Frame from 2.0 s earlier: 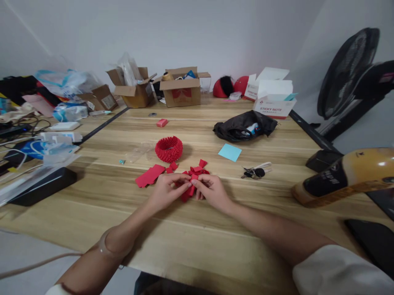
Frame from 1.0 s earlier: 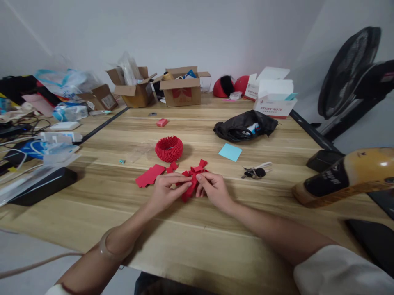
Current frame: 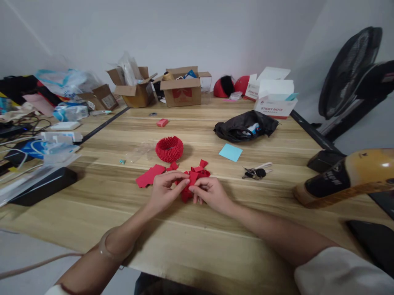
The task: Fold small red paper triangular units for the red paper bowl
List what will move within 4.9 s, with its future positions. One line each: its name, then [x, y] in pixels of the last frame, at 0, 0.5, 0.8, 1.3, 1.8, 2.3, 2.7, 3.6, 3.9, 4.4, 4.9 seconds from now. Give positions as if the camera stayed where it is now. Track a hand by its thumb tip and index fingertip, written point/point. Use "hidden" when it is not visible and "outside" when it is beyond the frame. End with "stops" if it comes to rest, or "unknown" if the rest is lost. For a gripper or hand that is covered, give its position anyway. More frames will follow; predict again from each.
right hand: [188, 187]/[191, 194] [195, 178]/[198, 187] [193, 182]/[197, 187] [192, 185]/[189, 188] [190, 187]/[189, 184] [189, 189]/[190, 182] [190, 187]/[193, 181] [192, 183]/[196, 181] [193, 181]/[195, 182] stops

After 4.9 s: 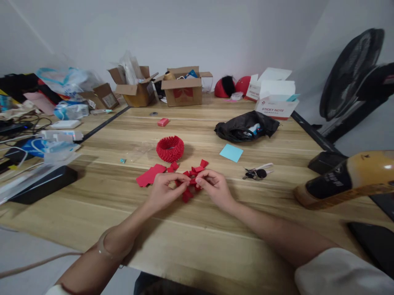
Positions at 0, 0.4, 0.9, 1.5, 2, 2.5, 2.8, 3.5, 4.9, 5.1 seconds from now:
left hand: [188, 182]/[190, 183] [188, 183]/[190, 184] [188, 183]/[189, 185] [187, 184]/[190, 184] [187, 182]/[191, 184] [190, 183]/[191, 186] [191, 184]/[192, 187] [191, 186]/[196, 169] [189, 181]/[187, 171] [190, 182]/[187, 172]

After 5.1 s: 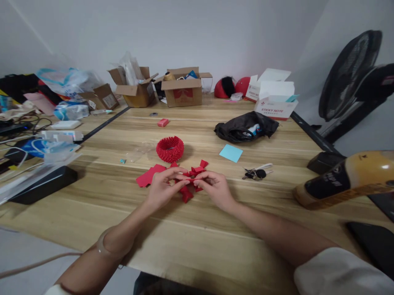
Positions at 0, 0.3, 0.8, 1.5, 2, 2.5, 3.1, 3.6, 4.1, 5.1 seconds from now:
small red folding paper: hidden hidden hidden [158, 173] [158, 171] [158, 168] [159, 168] [161, 171] [158, 169] [188, 183]
right hand: [194, 182]/[195, 182] [194, 181]/[196, 185] [192, 182]/[196, 184] [192, 182]/[202, 185] [193, 181]/[202, 186] [194, 180]/[202, 185] [194, 181]/[202, 185] [194, 181]/[202, 185] [195, 181]/[202, 185] [190, 189]/[189, 192]

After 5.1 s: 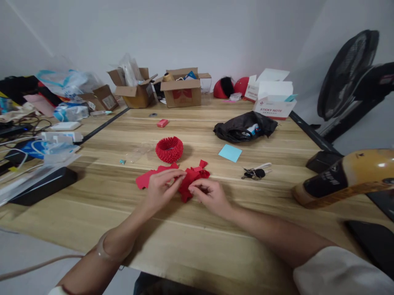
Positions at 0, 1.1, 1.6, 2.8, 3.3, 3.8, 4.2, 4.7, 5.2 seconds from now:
small red folding paper: [187, 183] [189, 186] [189, 186] [191, 187] [191, 188] [190, 186] [195, 182] stops
left hand: [183, 178]/[186, 177] [191, 184]/[190, 183] [190, 184]/[190, 181] [191, 185]/[193, 180] [192, 186]/[194, 182] [190, 184]/[192, 181] [193, 186]/[194, 183] stops
right hand: [190, 189]/[189, 193] [189, 189]/[194, 196] [192, 182]/[192, 194] [193, 180]/[198, 194] [195, 178]/[196, 192] [192, 181]/[198, 196] [196, 177]/[199, 193] [193, 179]/[198, 193] [193, 179]/[197, 192]

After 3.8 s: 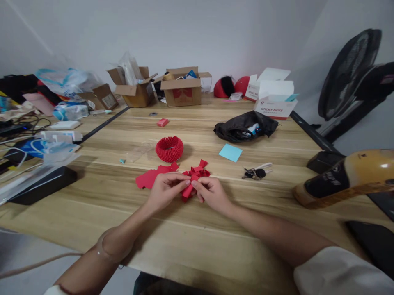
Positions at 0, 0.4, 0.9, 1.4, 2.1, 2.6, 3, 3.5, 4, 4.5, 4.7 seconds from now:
small red folding paper: [191, 186] [195, 182] [195, 182] [196, 181] [195, 176] [187, 180] [189, 183] [189, 187] [190, 182] stops
right hand: [192, 181]/[198, 196] [197, 177]/[199, 193] [194, 179]/[198, 193] [194, 179]/[197, 191] [191, 185]/[195, 194] [195, 181]/[195, 184] [192, 185]/[192, 188] [189, 187]/[192, 184] [192, 185]/[193, 182] stops

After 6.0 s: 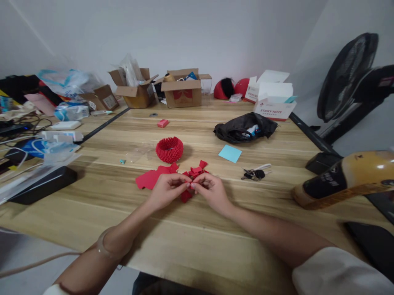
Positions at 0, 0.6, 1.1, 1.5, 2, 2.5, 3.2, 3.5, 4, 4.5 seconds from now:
left hand: [192, 185]/[192, 185] [189, 183]/[186, 176] [189, 182]/[188, 177] [190, 182]/[189, 179] [189, 183]/[190, 180] [189, 183]/[190, 181] [186, 184]/[187, 186] [185, 184]/[187, 185] [186, 183]/[185, 183] [169, 166]/[168, 164]

